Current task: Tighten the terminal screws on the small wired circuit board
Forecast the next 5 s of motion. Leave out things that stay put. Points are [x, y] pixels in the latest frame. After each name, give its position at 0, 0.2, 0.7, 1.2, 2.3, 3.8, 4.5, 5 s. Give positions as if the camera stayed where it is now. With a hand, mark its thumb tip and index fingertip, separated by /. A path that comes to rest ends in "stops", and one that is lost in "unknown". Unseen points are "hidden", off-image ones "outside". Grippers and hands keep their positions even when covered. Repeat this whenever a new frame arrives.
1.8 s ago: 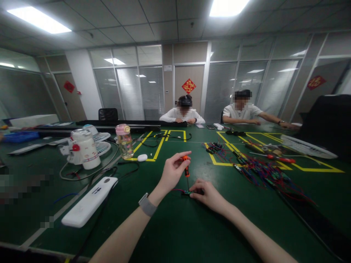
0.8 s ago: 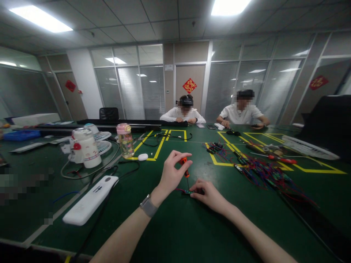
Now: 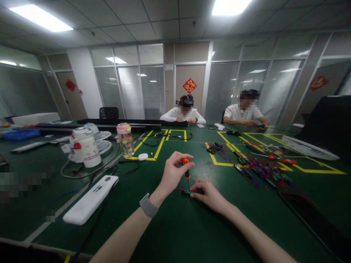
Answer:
left hand: [194, 163]/[194, 157] [189, 159]/[195, 153] [187, 158]/[191, 150] [191, 162]/[194, 154] [186, 157]/[192, 151] [185, 157]/[188, 151] [190, 161]/[192, 153] [187, 158]/[190, 149]

